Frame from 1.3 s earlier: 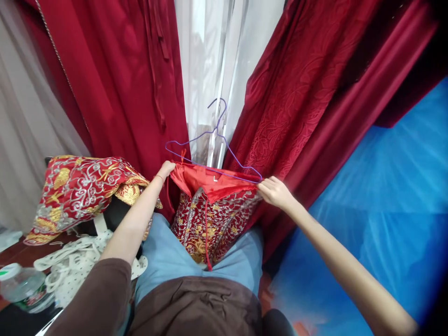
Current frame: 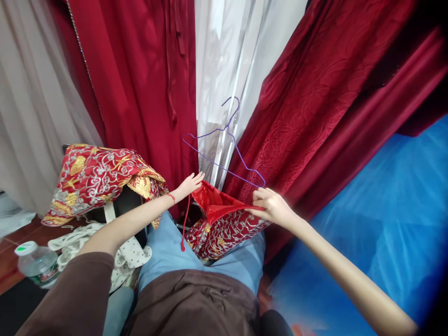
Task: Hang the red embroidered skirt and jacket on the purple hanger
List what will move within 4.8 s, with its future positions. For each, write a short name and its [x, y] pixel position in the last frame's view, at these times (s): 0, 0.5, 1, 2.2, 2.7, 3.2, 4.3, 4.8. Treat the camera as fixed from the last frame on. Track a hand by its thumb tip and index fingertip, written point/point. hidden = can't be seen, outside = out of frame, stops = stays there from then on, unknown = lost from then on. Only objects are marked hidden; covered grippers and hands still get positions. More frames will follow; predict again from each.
red embroidered skirt: [223, 224] [237, 213] [232, 222] [189, 169] [160, 140] [62, 183] [98, 184] [57, 179]
left hand: [195, 186]/[204, 188] [212, 176]/[212, 179] [206, 192]/[202, 194] unknown
right hand: [245, 208]/[257, 214] [290, 187]/[312, 201] [264, 202]/[276, 210] [171, 202]/[206, 167] [177, 139]/[178, 139] [89, 176]/[83, 165] [108, 180]/[106, 167] [98, 203]/[106, 155]

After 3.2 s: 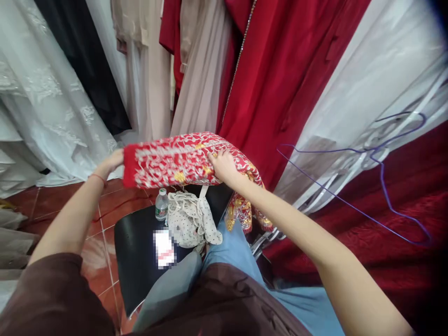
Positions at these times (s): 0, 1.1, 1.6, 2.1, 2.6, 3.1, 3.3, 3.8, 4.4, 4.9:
red embroidered skirt: [197, 161] [211, 168] [214, 160] [319, 219] [311, 243] [307, 240] [305, 242] [307, 245] [314, 250] [318, 255]
left hand: [132, 145]/[137, 154] [193, 155]/[185, 161] [222, 129]/[212, 139] unknown
right hand: [214, 161]/[211, 152] [227, 169]/[227, 158] [227, 185]/[248, 151] [340, 206]/[334, 197] [307, 226]/[337, 195] [375, 219]/[369, 221] [396, 225]/[386, 216] [377, 260]/[373, 262] [419, 270]/[413, 272] outside

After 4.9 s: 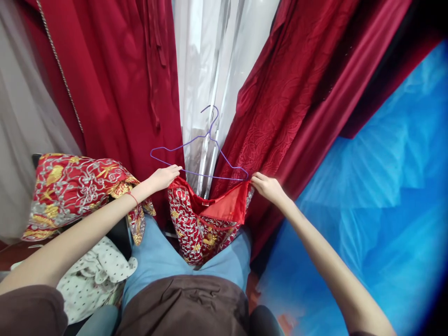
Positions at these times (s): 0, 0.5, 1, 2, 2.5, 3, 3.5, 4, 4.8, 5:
red embroidered skirt: [206, 220] [204, 221] [204, 219] [199, 214] [203, 211] [194, 206] [192, 203] [193, 206] [198, 207] [200, 208]
left hand: [174, 175]/[178, 177] [173, 178]/[177, 179] [173, 180]/[179, 181] [167, 167]/[168, 168] [162, 187]/[158, 182] [153, 143]/[144, 149] [147, 128]/[140, 130] [147, 129]/[140, 128] [196, 140]/[194, 142] [183, 148]/[182, 139]
right hand: [253, 181]/[253, 183] [256, 181]/[255, 180] [251, 174]/[249, 173] [212, 158]/[216, 166] [215, 160]/[218, 167] [223, 160]/[224, 164] [224, 160]/[223, 160] [226, 161]/[224, 160] [224, 157]/[223, 160] [223, 160]/[226, 161]

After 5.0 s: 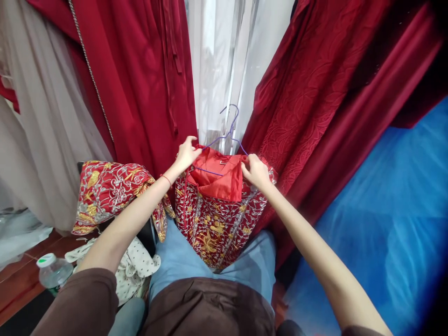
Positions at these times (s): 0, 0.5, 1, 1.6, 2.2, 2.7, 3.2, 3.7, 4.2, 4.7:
left hand: [200, 151]/[198, 142] [189, 157]/[188, 157] [187, 159]/[185, 159] [197, 160]/[196, 160] [196, 153]/[194, 160] [196, 153]/[195, 160] [197, 154]/[195, 160] [204, 160]/[197, 163] [211, 171]/[197, 164] [207, 169]/[197, 165]
right hand: [241, 161]/[244, 162] [231, 187]/[217, 181] [214, 162]/[215, 157] [208, 158]/[208, 159] [205, 162]/[206, 158] [206, 169]/[195, 168] [205, 147]/[202, 151] [193, 147]/[195, 144] [224, 184]/[218, 188] [204, 205]/[204, 209]

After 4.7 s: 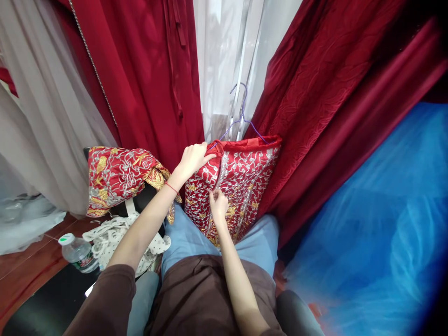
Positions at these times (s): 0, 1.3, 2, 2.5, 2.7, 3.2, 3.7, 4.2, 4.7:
left hand: [215, 154]/[204, 150] [218, 143]/[222, 136] [216, 139]/[215, 140] [209, 151]/[206, 149] [210, 137]/[208, 139] [204, 202]/[205, 203] [203, 202]/[207, 201] [210, 200]/[210, 201] [200, 151]/[199, 143]
right hand: [212, 191]/[212, 195] [211, 195]/[212, 199] [208, 194]/[209, 201] [208, 195]/[209, 202] [209, 194]/[209, 201] [208, 195]/[209, 200] [205, 194]/[205, 202] [211, 149]/[209, 158] [210, 151]/[211, 158]

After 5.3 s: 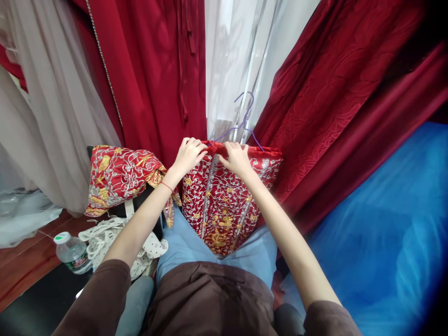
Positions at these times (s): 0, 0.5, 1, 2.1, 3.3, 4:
left hand: [207, 151]/[208, 149] [208, 154]/[211, 154] [213, 155]/[210, 155] [215, 198]/[216, 199] [207, 175]/[214, 185] [208, 187]/[211, 191]
right hand: [219, 154]/[222, 149] [213, 148]/[211, 152] [214, 145]/[214, 150] [230, 211]/[226, 208] [227, 205]/[222, 201] [220, 189]/[217, 180]

